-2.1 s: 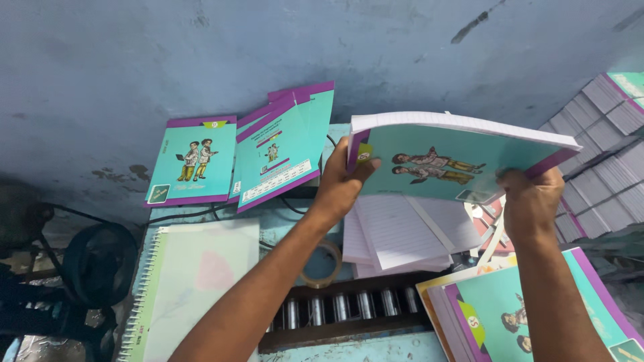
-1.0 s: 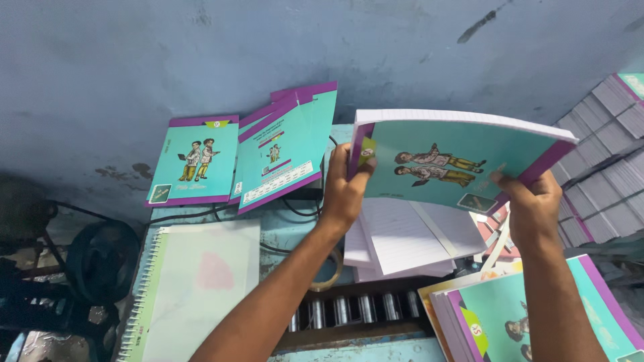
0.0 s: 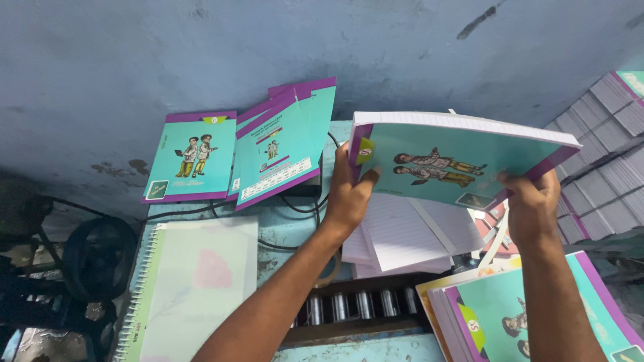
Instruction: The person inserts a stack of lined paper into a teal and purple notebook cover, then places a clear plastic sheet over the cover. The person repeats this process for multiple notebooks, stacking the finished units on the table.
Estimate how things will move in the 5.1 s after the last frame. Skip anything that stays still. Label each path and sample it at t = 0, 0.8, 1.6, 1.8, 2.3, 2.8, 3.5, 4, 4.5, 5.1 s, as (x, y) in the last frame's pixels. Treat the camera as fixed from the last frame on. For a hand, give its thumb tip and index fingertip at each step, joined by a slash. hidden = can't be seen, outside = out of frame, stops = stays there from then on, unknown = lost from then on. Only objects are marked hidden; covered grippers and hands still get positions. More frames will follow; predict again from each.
teal and purple covered notebook: (455, 162) (456, 154) (426, 191) (425, 191) (425, 191) (423, 192) stops
clear plastic sheet: (202, 290) (202, 290) (202, 290) (202, 290) (202, 290) (202, 290) (219, 288) (216, 286) (212, 289) (201, 294)
left hand: (375, 171)/(364, 144) (375, 156)/(368, 143) (368, 181)/(368, 177) (369, 184)/(363, 175) (371, 183)/(351, 169) (369, 180)/(336, 164) (241, 248)/(243, 221) (246, 258)/(242, 207) (236, 225)/(234, 218) (229, 225)/(238, 213)
right hand: (508, 178)/(512, 158) (501, 178)/(506, 155) (475, 192)/(478, 179) (473, 196)/(487, 166) (472, 192)/(476, 163) (475, 191)/(468, 173) (486, 182)/(495, 162) (438, 216)/(443, 196) (383, 222)/(389, 203) (259, 266)/(269, 226)

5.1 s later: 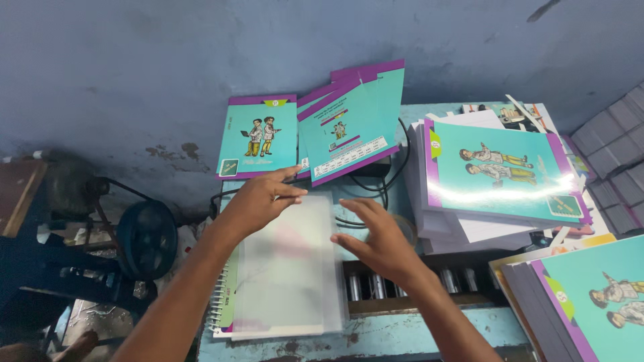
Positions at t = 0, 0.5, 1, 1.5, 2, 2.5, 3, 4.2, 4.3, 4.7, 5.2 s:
teal and purple covered notebook: (499, 171) (499, 171) (499, 171) (499, 171) (499, 171) (499, 171) (486, 174) (544, 133) (560, 124) (556, 132) (558, 129)
clear plastic sheet: (291, 261) (303, 248) (417, 227) (492, 177) (496, 170) (492, 171) (482, 176) (536, 136) (552, 127) (547, 135) (550, 133)
left hand: (298, 202)/(304, 191) (286, 170)/(295, 169) (333, 160)/(333, 154) (412, 160)/(407, 149) (431, 158)/(411, 136) (420, 166)/(399, 139) (401, 161)/(385, 156) (430, 136)/(426, 123) (433, 132)/(430, 117) (428, 143)/(426, 128) (445, 137)/(426, 119)
right hand: (334, 239)/(341, 202) (354, 242)/(355, 240) (488, 192)/(479, 193) (546, 166)/(542, 153) (540, 159)/(553, 132) (523, 174)/(539, 148) (534, 164)/(537, 180) (564, 146)/(563, 132) (570, 136)/(573, 118) (561, 151)/(572, 133) (562, 145)/(570, 125)

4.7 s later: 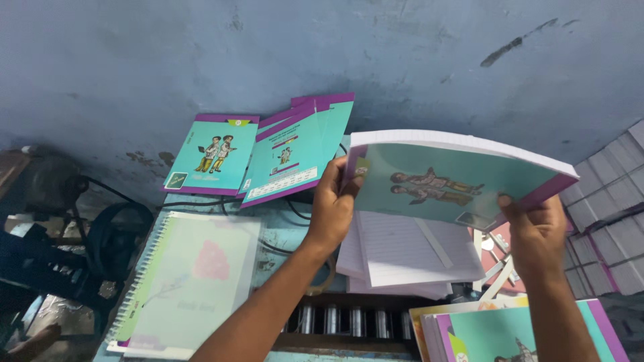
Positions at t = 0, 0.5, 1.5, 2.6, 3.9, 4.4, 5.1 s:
teal and purple covered notebook: (453, 181) (451, 179) (447, 175) (447, 210) outside outside outside
clear plastic sheet: (453, 183) (451, 181) (446, 174) (447, 208) (568, 361) (554, 361) outside
left hand: (362, 177)/(362, 161) (374, 173)/(362, 153) (370, 158)/(360, 145) (383, 186)/(378, 179) outside/(472, 335) outside/(466, 346) (470, 357)/(462, 361)
right hand: (504, 199)/(518, 181) (503, 192)/(514, 173) (502, 184)/(504, 165) (505, 205)/(503, 199) (622, 336)/(622, 317) (606, 334)/(606, 319) (599, 339)/(600, 322)

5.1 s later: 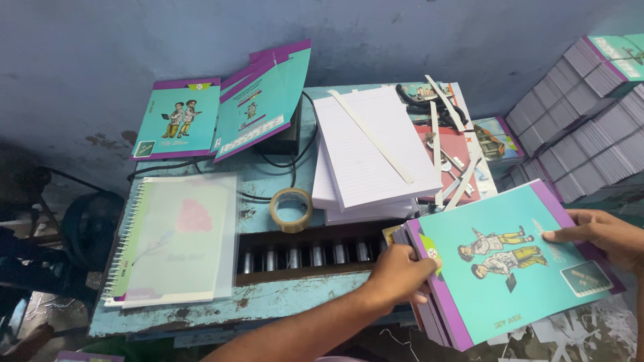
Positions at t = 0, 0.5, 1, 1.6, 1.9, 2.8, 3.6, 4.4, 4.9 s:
teal and purple covered notebook: (510, 258) (507, 261) (501, 259) (495, 256) stops
clear plastic sheet: (510, 258) (507, 261) (501, 259) (495, 256) stops
stack of white lined paper: (375, 146) (375, 146) (375, 146) (375, 146) (375, 146) (375, 146) (366, 135) (378, 146) (378, 146)
long white paper strip: (370, 137) (370, 137) (370, 137) (370, 137) (366, 111) (460, 118) stops
left hand: (439, 263)/(434, 270) (418, 261)/(403, 273) (428, 260)/(395, 274) (379, 192)/(367, 199) (364, 178)/(355, 175) (399, 213)/(397, 197) (401, 181)/(395, 176) (399, 213)/(393, 196) (398, 213)/(392, 195)
right hand: (545, 236)/(547, 226) (544, 240)/(555, 221) (551, 202)/(586, 191) (407, 170)/(436, 147) (430, 159)/(438, 157) (504, 121)/(500, 122) (483, 126)/(517, 92) (463, 154)/(463, 147) (446, 205)/(447, 190)

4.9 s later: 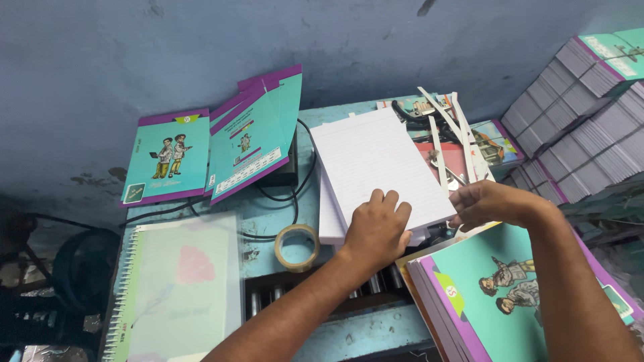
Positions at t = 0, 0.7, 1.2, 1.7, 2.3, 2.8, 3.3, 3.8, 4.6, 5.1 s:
stack of white lined paper: (380, 169) (380, 169) (380, 169) (380, 169) (382, 169) (382, 168) (374, 167) (377, 165) (384, 168) (403, 159)
left hand: (408, 237)/(400, 219) (408, 237)/(399, 219) (408, 236)/(400, 219) (409, 237)/(400, 219) (410, 235)/(399, 216) (412, 228)/(399, 214) (408, 213)/(391, 206) (397, 211)/(395, 192) (407, 212)/(393, 207) (328, 153)/(349, 180)
right hand: (455, 221)/(453, 203) (453, 218)/(452, 211) (453, 220)/(452, 214) (452, 222)/(449, 217) (450, 218)/(453, 205) (454, 207)/(452, 199) (475, 143)/(435, 188) (462, 153)/(432, 198) (411, 201)/(402, 205) (442, 177)/(440, 172)

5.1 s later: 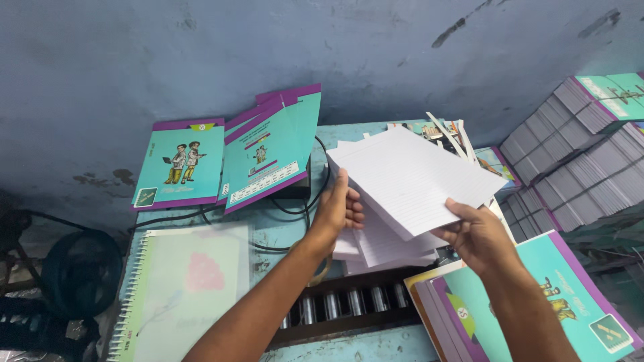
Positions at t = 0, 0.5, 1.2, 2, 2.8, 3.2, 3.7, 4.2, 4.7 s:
stack of white lined paper: (415, 181) (429, 174) (423, 155) (424, 158) (412, 170) (396, 190) stops
left hand: (341, 170)/(358, 197) (299, 130)/(351, 153) (352, 164)/(351, 150) (356, 168)/(348, 160) (351, 170)/(350, 167) (342, 190)/(339, 192) (332, 187)/(336, 197) (240, 183)/(241, 186) (212, 206)/(205, 183)
right hand: (450, 200)/(446, 195) (493, 188)/(479, 185) (472, 173)/(470, 162) (459, 174)/(474, 155) (461, 171)/(469, 163) (436, 189)/(444, 182) (433, 192)/(457, 176) (425, 170)/(445, 155) (333, 154)/(338, 141)

